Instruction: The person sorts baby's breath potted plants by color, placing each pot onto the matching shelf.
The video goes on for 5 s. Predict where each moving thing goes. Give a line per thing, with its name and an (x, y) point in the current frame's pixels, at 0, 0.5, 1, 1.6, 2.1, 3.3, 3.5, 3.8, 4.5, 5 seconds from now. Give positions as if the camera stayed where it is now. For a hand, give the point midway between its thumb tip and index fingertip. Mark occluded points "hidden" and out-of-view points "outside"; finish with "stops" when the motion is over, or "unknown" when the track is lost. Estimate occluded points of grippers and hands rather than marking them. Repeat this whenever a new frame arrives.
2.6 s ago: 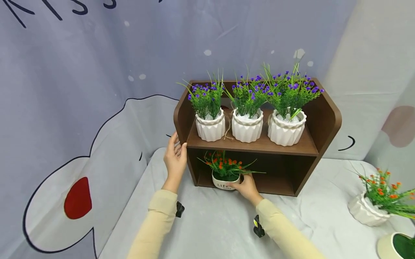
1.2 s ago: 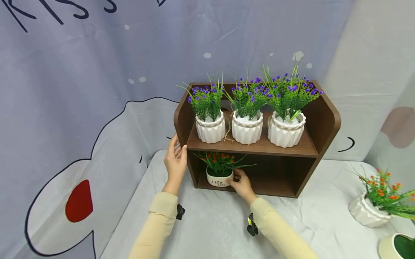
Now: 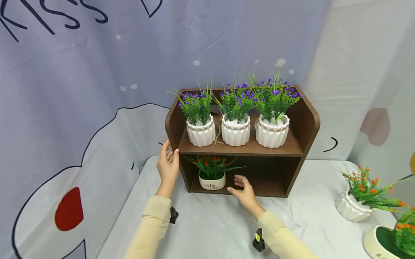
right hand: (229, 180) (236, 179) (250, 180) (271, 184) (286, 187) (332, 195) (340, 196) (347, 199) (353, 201) (355, 201)

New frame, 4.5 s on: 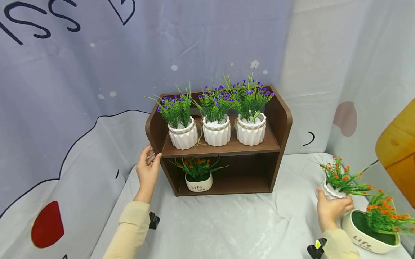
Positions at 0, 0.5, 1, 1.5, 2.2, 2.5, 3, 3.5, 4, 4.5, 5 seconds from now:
white ribbed pot with orange flowers: (337, 188) (337, 188) (336, 187) (336, 188) (335, 188) (334, 188) (334, 188) (332, 187) (329, 185) (319, 185) (314, 189)
right hand: (330, 190) (332, 190) (334, 189) (333, 190) (332, 190) (331, 190) (331, 191) (330, 189) (328, 186) (317, 185) (312, 188)

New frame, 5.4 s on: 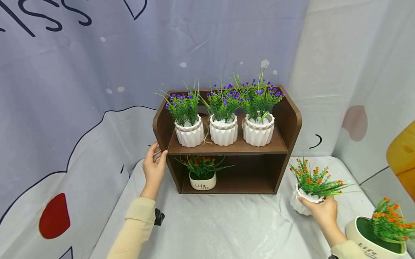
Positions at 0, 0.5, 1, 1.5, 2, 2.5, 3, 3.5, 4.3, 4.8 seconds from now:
white ribbed pot with orange flowers: (309, 194) (305, 196) (307, 200) (310, 208) (306, 212) (297, 214) (285, 216) (272, 212) (259, 205) (254, 199)
right hand: (306, 192) (303, 197) (302, 199) (305, 206) (302, 210) (294, 212) (281, 215) (269, 212) (257, 204) (252, 198)

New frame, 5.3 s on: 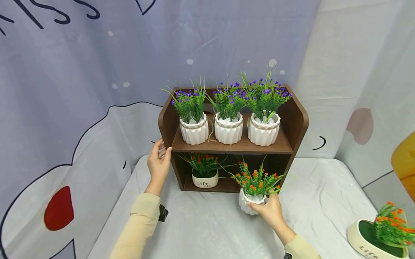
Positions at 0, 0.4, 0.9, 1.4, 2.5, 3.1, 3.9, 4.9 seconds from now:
white ribbed pot with orange flowers: (253, 193) (251, 189) (247, 187) (244, 182) (235, 176) (232, 174) stops
right hand: (253, 194) (250, 189) (247, 185) (243, 182) (234, 175) (232, 171) (230, 169) (235, 172)

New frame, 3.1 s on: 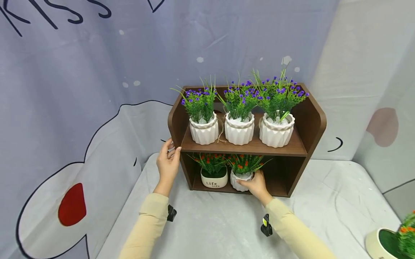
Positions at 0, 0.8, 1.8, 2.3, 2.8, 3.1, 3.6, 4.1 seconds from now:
right hand: (241, 172) (240, 169) (245, 173) (248, 176) (253, 181) (259, 183) (270, 188) (280, 194)

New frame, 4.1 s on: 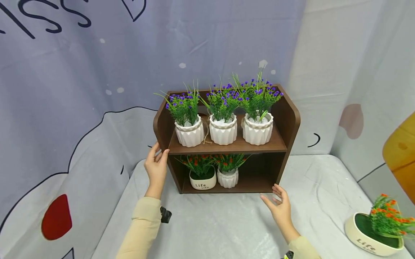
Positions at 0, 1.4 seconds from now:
right hand: (265, 189) (312, 211)

